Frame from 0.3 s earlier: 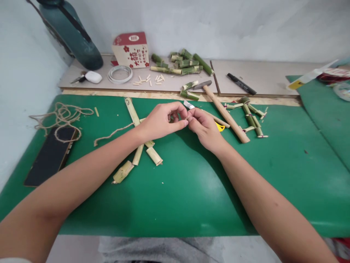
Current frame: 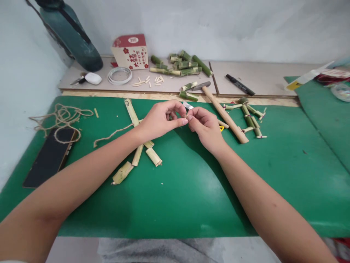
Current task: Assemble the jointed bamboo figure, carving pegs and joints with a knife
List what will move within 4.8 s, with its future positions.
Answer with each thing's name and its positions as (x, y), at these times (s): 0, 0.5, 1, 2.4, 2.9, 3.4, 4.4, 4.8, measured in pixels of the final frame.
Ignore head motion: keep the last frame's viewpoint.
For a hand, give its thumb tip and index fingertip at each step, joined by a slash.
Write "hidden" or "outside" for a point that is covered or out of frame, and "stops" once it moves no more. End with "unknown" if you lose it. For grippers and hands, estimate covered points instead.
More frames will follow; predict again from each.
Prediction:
left hand: (189, 122)/(185, 115) (190, 120)/(185, 115) (191, 120)/(183, 117) (184, 115)/(184, 118) (182, 114)/(181, 119) (184, 115)/(183, 120) stops

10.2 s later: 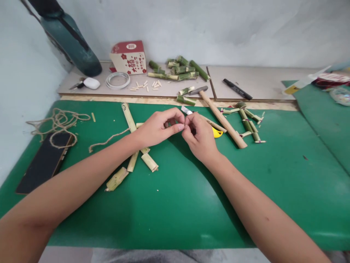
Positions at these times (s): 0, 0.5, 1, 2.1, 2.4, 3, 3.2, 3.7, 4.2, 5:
left hand: (185, 127)/(182, 125) (183, 129)/(184, 126) (185, 128)/(184, 126) (186, 130)/(182, 120) (186, 128)/(183, 125) (179, 125)/(176, 127) (178, 125)/(176, 128) (179, 120)/(175, 125) stops
right hand: (186, 127)/(187, 128) (185, 127)/(187, 129) (185, 126)/(186, 127) (184, 124)/(185, 128) (184, 123)/(185, 127) (179, 125)/(181, 128) (179, 125)/(180, 128) (183, 124)/(178, 127) (183, 121)/(181, 123) (180, 123)/(181, 126)

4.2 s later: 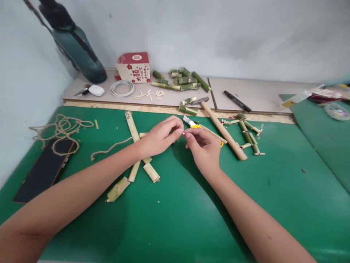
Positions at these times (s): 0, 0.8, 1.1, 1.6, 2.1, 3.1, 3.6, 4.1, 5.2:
right hand: (185, 133)/(183, 134) (182, 134)/(183, 136) (184, 134)/(187, 138) (186, 135)/(188, 140) (183, 138)/(183, 140) (183, 136)/(184, 136) (185, 136)/(182, 135) stops

